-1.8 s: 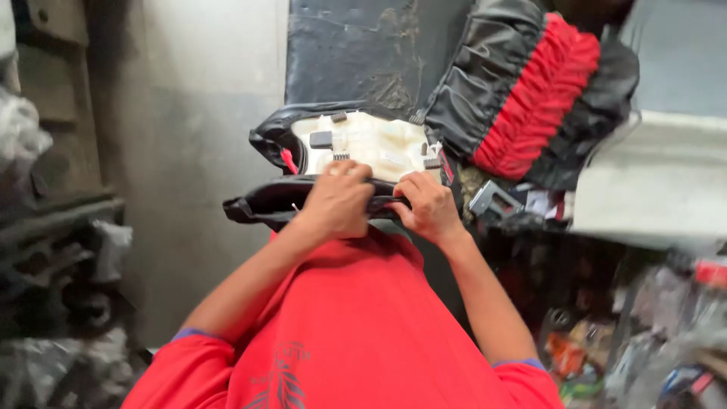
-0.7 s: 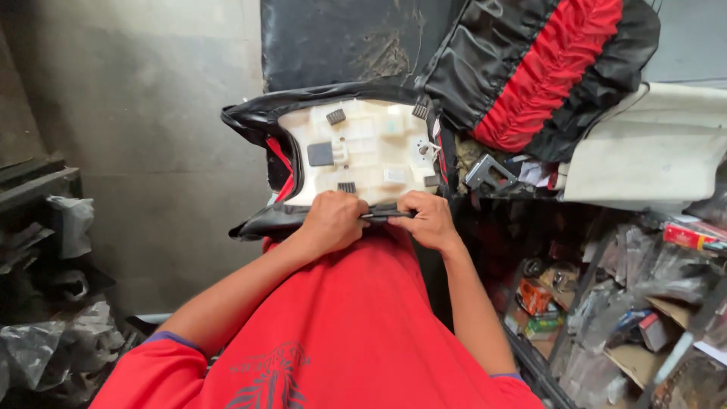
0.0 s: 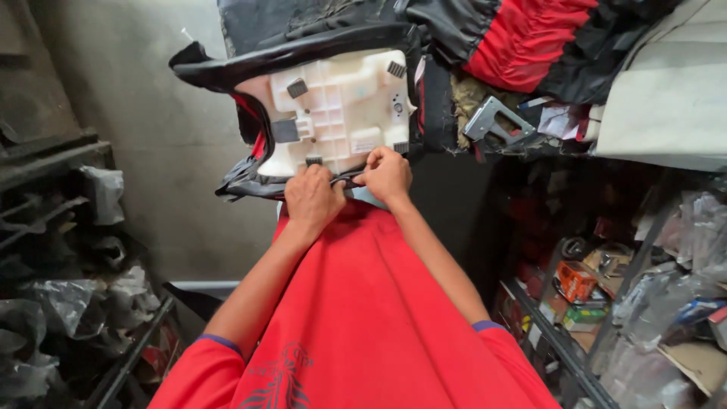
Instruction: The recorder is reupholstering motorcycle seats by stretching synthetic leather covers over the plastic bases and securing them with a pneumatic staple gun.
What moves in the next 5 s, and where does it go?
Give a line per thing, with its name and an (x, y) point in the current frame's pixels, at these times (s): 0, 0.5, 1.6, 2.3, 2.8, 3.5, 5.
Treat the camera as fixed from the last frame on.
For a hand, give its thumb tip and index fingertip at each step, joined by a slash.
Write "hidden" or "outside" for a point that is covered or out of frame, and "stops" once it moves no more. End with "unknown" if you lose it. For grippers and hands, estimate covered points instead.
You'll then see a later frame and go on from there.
motorcycle seat with white plastic base and black-red cover: (324, 114) (333, 123) (308, 108) (307, 107) (366, 95) (353, 101) (323, 98)
metal staple gun with red handle: (498, 123) (498, 123) (354, 190) (448, 187) (514, 122) stops
left hand: (343, 185)/(330, 178) (355, 186)/(322, 117) (336, 179)/(318, 126) (336, 182)/(323, 122) (336, 184)/(333, 124) (326, 168)/(335, 164) (326, 25)/(299, 9)
right hand: (357, 177)/(370, 167) (367, 177)/(373, 173) (355, 204)/(360, 209) (447, 189)/(445, 196) (440, 171)/(436, 179) (413, 124)/(439, 72) (368, 3)/outside

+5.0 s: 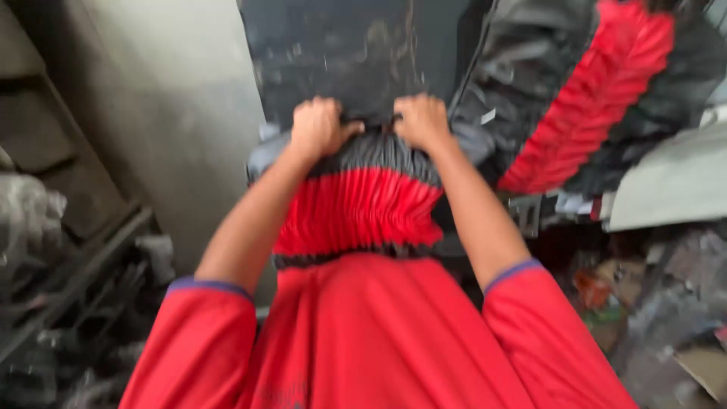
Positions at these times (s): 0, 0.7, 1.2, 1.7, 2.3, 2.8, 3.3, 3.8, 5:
motorcycle seat with white plastic base and black-red cover: (363, 193) (367, 195) (368, 193) (327, 234) (318, 178) (348, 179) (367, 173) (346, 157) (340, 165)
metal staple gun with red handle: (524, 212) (524, 212) (524, 212) (524, 212) (524, 212) (524, 212) (534, 175) (420, 243) (516, 210)
left hand: (364, 133)/(336, 113) (376, 123)/(339, 116) (383, 133)/(357, 120) (335, 256)/(339, 253) (356, 221)/(349, 217) (377, 216)/(313, 191) (390, 224)/(358, 164) (377, 218)/(363, 161) (369, 221)/(373, 185)
right hand: (399, 103)/(400, 91) (387, 127)/(418, 120) (397, 123)/(429, 122) (382, 272)/(367, 264) (371, 220)/(365, 217) (434, 215)/(435, 208) (506, 180)/(549, 172) (419, 269)/(421, 247) (500, 218)/(516, 218)

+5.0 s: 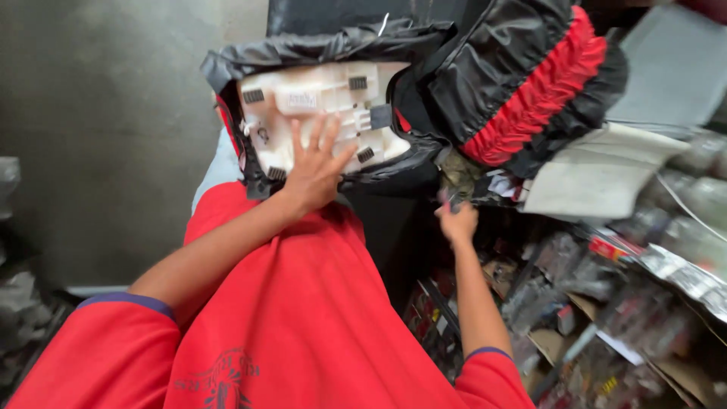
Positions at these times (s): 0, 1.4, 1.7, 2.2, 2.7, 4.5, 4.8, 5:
motorcycle seat with white plastic base and black-red cover: (324, 114) (369, 62) (369, 53) (369, 52) (366, 81) hidden hidden hidden
metal staple gun with red handle: (452, 201) hidden hidden hidden hidden (405, 171) (376, 172) (340, 185)
left hand: (340, 181)/(356, 139) (444, 26)/(455, 13) (446, 25)/(466, 10) (441, 25)/(461, 1) (444, 55)/(415, 35) unknown
right hand: (440, 206)/(453, 207) (486, 63)/(496, 46) (474, 41)/(486, 44) (479, 44)/(490, 29) (464, 56)/(467, 59) (397, 162)/(392, 164) (361, 162)/(371, 173) (338, 175)/(344, 174)

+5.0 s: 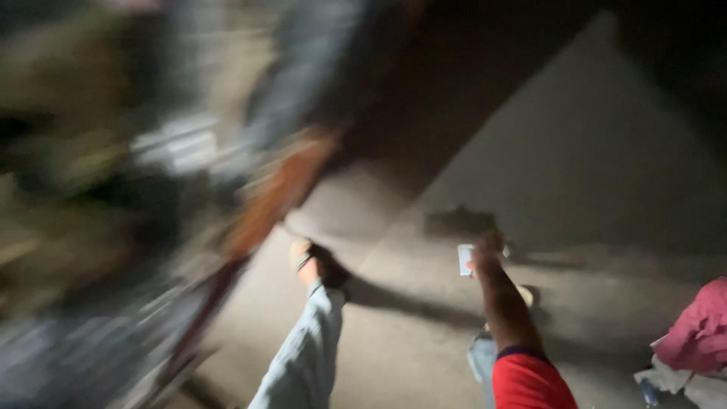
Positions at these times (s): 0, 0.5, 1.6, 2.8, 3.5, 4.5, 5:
motorcycle seat with white plastic base and black-red cover: hidden (112, 238) hidden (177, 311) (178, 288) (153, 289) (74, 320)
metal staple gun with red handle: (475, 258) (468, 251) (401, 275) (291, 335) (291, 317) (356, 314) (382, 133)
left hand: (154, 231)/(172, 212) (169, 254)/(187, 240) (134, 224)/(142, 190) (207, 349)/(194, 293) (205, 326)/(178, 268) (206, 361)/(167, 299) (107, 351)/(86, 308)
right hand: (467, 244)/(480, 233) (456, 278)/(468, 279) (399, 258)/(397, 283) (218, 366)/(233, 368) (219, 339)/(234, 351) (278, 365)/(290, 349) (313, 255)/(325, 237)

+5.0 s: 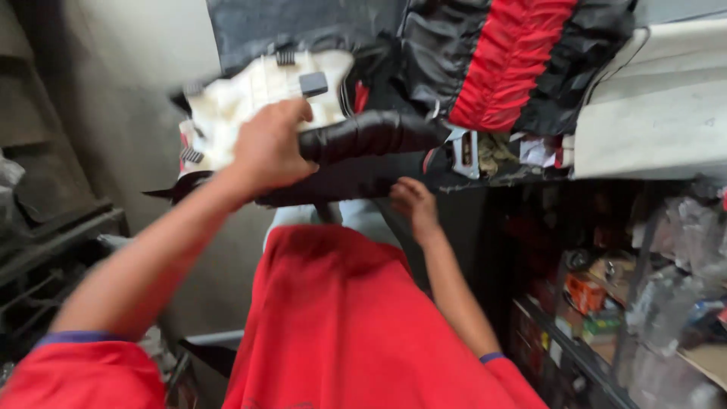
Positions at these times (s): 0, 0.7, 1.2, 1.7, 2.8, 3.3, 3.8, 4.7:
motorcycle seat with white plastic base and black-red cover: (290, 119) (346, 190) (303, 185) (253, 149) (300, 162) (312, 160) (300, 162) (306, 147)
left hand: (312, 164)/(308, 121) (259, 119)/(259, 98) (274, 78)/(288, 68) (244, 44)/(256, 53) (430, 179)/(417, 180) (415, 188)/(404, 192) (417, 196)/(406, 189) (398, 197)/(407, 162)
right hand: (402, 188)/(400, 180) (374, 193)/(398, 173) (275, 52)/(280, 59) (246, 16)/(252, 27) (438, 184)/(432, 174) (422, 180)/(423, 182) (410, 206)/(409, 202) (398, 175)/(403, 174)

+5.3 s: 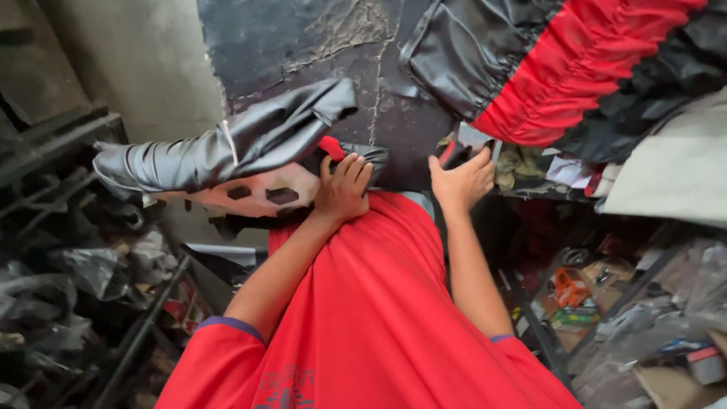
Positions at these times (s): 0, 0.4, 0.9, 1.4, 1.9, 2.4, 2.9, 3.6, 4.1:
motorcycle seat with white plastic base and black-red cover: (244, 165) (246, 175) (258, 177) (261, 161) (191, 240) (250, 119) (260, 188) (202, 222) (213, 224)
metal staple gun with red handle: (471, 145) (405, 171) (405, 165) (384, 131) (420, 120) stops
left hand: (364, 186)/(369, 163) (369, 180)/(373, 163) (372, 181)/(376, 164) (375, 175)/(377, 155) (143, 238)/(181, 161) (5, 132)/(59, 87) (85, 138)/(96, 110) (150, 196)/(127, 189) (128, 168)/(114, 155)
right hand: (434, 159)/(488, 148) (422, 188)/(411, 170) (429, 168)/(414, 157) (410, 140)/(404, 134) (375, 191)/(415, 149) (376, 217)/(400, 158) (368, 259)/(380, 231) (181, 221)/(173, 195) (198, 173)/(187, 174)

